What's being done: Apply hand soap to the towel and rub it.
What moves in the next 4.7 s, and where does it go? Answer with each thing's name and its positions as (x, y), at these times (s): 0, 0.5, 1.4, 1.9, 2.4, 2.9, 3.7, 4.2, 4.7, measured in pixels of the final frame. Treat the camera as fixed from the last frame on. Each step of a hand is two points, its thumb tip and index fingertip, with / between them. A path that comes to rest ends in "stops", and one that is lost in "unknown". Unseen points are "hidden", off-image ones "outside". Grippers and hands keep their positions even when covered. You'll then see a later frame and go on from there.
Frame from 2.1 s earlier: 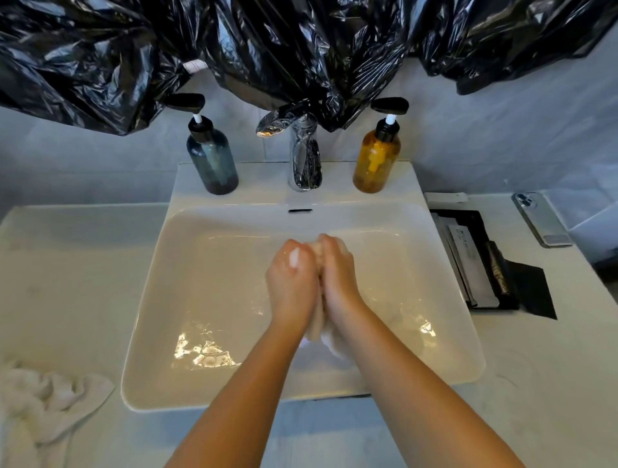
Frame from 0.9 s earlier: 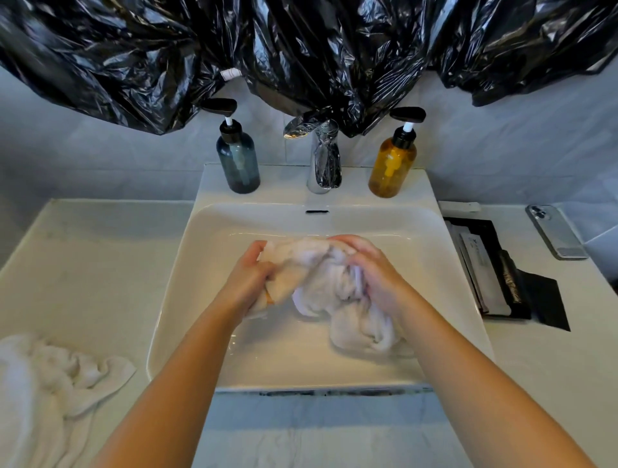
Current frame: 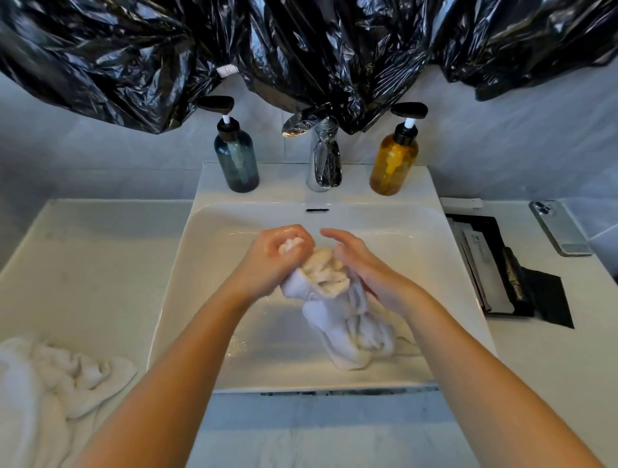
white towel with orange lettering: (335, 304) (320, 304) (325, 314) (326, 298) (323, 311) (327, 323) (320, 300) (329, 304) (316, 286)
left hand: (311, 246)/(314, 256) (295, 252)/(300, 251) (321, 329)/(320, 281) (327, 258)/(327, 264) (315, 244)/(321, 264) (326, 324)/(327, 291) (309, 223)/(315, 242) (330, 257)/(339, 249) (326, 241)/(330, 240)
right hand: (325, 240)/(315, 236) (309, 226)/(307, 241) (326, 339)/(325, 284) (331, 243)/(318, 254) (327, 256)/(325, 268) (335, 325)/(329, 283) (336, 247)/(333, 261) (352, 243)/(347, 261) (343, 304)/(338, 280)

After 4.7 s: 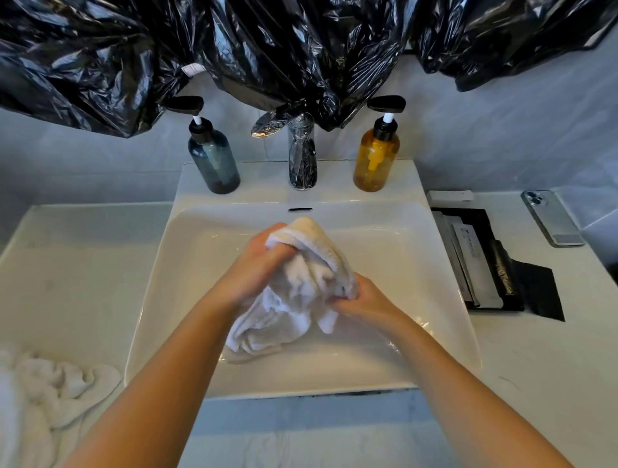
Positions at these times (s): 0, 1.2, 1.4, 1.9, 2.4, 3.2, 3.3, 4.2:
white towel with orange lettering: (295, 290) (269, 312) (235, 324) (277, 328) (287, 305) (291, 307) (289, 306) (300, 291)
left hand: (299, 245)/(305, 243) (257, 289)/(252, 277) (246, 352)/(241, 289) (277, 310)/(288, 281) (293, 294)/(296, 279) (292, 317)/(301, 284) (291, 325)/(298, 288) (309, 325)/(300, 287)
right hand: (325, 305)/(319, 282) (298, 290)/(299, 275) (251, 354)/(251, 290) (318, 323)/(305, 284) (307, 311)/(303, 293) (327, 316)/(310, 288) (316, 322)/(307, 287) (305, 322)/(323, 303)

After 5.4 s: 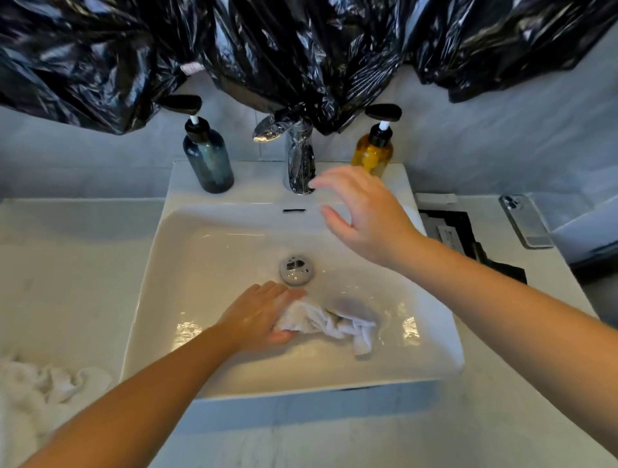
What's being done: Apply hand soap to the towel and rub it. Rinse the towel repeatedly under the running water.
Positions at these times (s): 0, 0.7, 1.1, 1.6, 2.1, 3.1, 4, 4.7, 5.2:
white towel with orange lettering: (319, 320) (303, 322) (298, 324) (298, 324) (334, 326) (327, 289) (288, 279) (318, 274) (336, 282)
left hand: (294, 336)/(300, 294) (302, 337)/(302, 295) (293, 262)/(296, 274) (307, 225)/(313, 224) (333, 299)/(323, 298) (293, 242)/(300, 254) (223, 225)/(237, 226) (263, 249)/(244, 240) (278, 257)/(270, 241)
right hand: (324, 202)/(314, 179) (317, 210)/(312, 211) (293, 213)/(290, 216) (336, 286)/(340, 284) (343, 252)/(339, 241) (349, 237)/(347, 245) (309, 276)/(293, 270) (350, 262)/(342, 263) (352, 265)/(360, 268)

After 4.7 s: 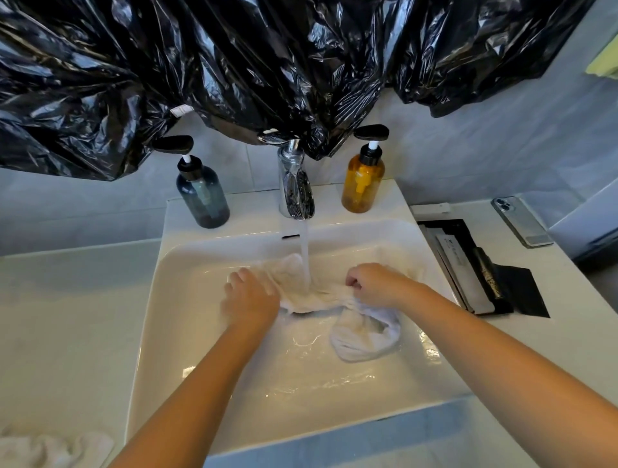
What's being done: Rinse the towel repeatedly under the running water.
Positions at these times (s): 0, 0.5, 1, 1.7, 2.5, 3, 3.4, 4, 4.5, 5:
white towel with orange lettering: (328, 301) (348, 308) (344, 302) (344, 301) (330, 312) (331, 313) (325, 311) (319, 283) (377, 305) (332, 300)
left hand: (266, 280)/(245, 273) (282, 287)/(272, 272) (240, 286)/(238, 270) (310, 317)/(290, 316) (252, 287)/(250, 282) (253, 292)/(253, 285) (291, 325)/(282, 284) (262, 261)/(270, 253) (305, 255)/(308, 269) (279, 263)/(281, 240)
right hand: (356, 284)/(348, 286) (359, 286)/(367, 289) (386, 288)/(390, 270) (341, 309)/(346, 291) (361, 281)/(354, 262) (357, 280)/(341, 264) (340, 294)/(325, 272) (323, 263)/(308, 245) (308, 254)/(305, 262) (296, 261)/(293, 268)

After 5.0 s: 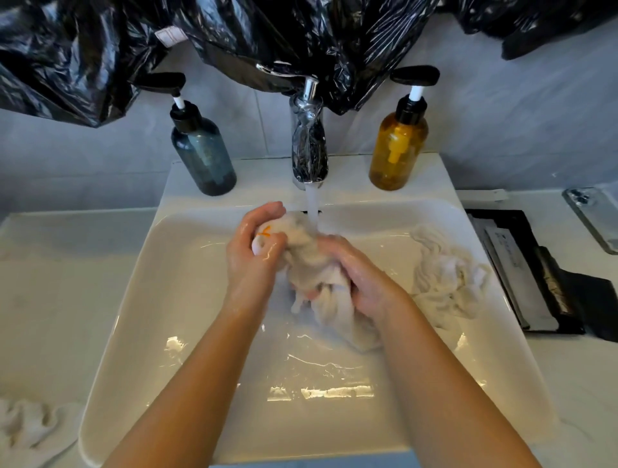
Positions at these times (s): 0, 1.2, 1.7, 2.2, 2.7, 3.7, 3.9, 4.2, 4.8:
white towel with orange lettering: (333, 290) (394, 300) (329, 307) (348, 275) (342, 267) (352, 270) (355, 264) (334, 275) (391, 294)
left hand: (280, 240)/(287, 212) (306, 211)/(304, 228) (300, 214)/(306, 225) (331, 248)/(316, 213) (295, 236)/(303, 222) (328, 266)/(321, 234) (302, 259)/(307, 238) (281, 199)/(318, 216) (293, 217)/(302, 223)
right hand: (302, 239)/(302, 249) (308, 227)/(297, 229) (308, 234)/(299, 238) (322, 191)/(316, 211) (337, 214)/(325, 210) (354, 207)/(348, 215) (369, 192)/(353, 208) (304, 221)/(307, 227) (290, 217)/(301, 238)

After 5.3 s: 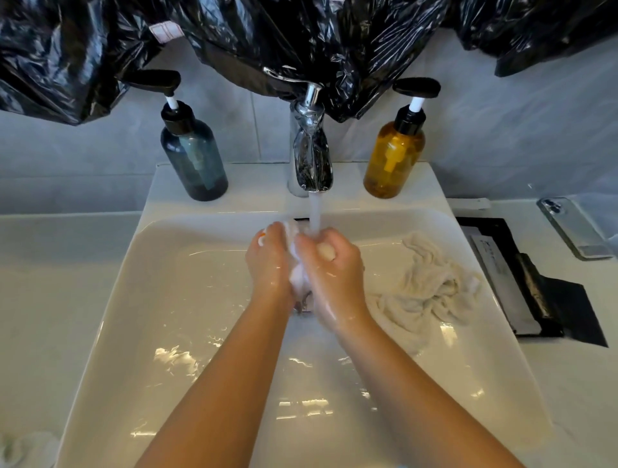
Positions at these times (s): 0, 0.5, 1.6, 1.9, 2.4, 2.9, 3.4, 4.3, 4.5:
white towel with orange lettering: (391, 307) (325, 283) (324, 288) (326, 315) (316, 293) (340, 283) (328, 291) (330, 299) (319, 297)
left hand: (279, 227)/(286, 235) (286, 271)/(280, 233) (295, 219)/(293, 238) (311, 223)/(316, 244) (299, 235)/(300, 245) (289, 217)/(285, 238) (311, 233)/(312, 256) (322, 233)/(322, 264) (299, 221)/(297, 253)
right hand: (294, 234)/(302, 252) (312, 216)/(308, 234) (319, 238)/(310, 238) (311, 233)/(310, 240) (303, 241)/(294, 244) (326, 232)/(322, 239) (327, 224)/(307, 236) (330, 239)/(318, 247) (317, 248)/(307, 257)

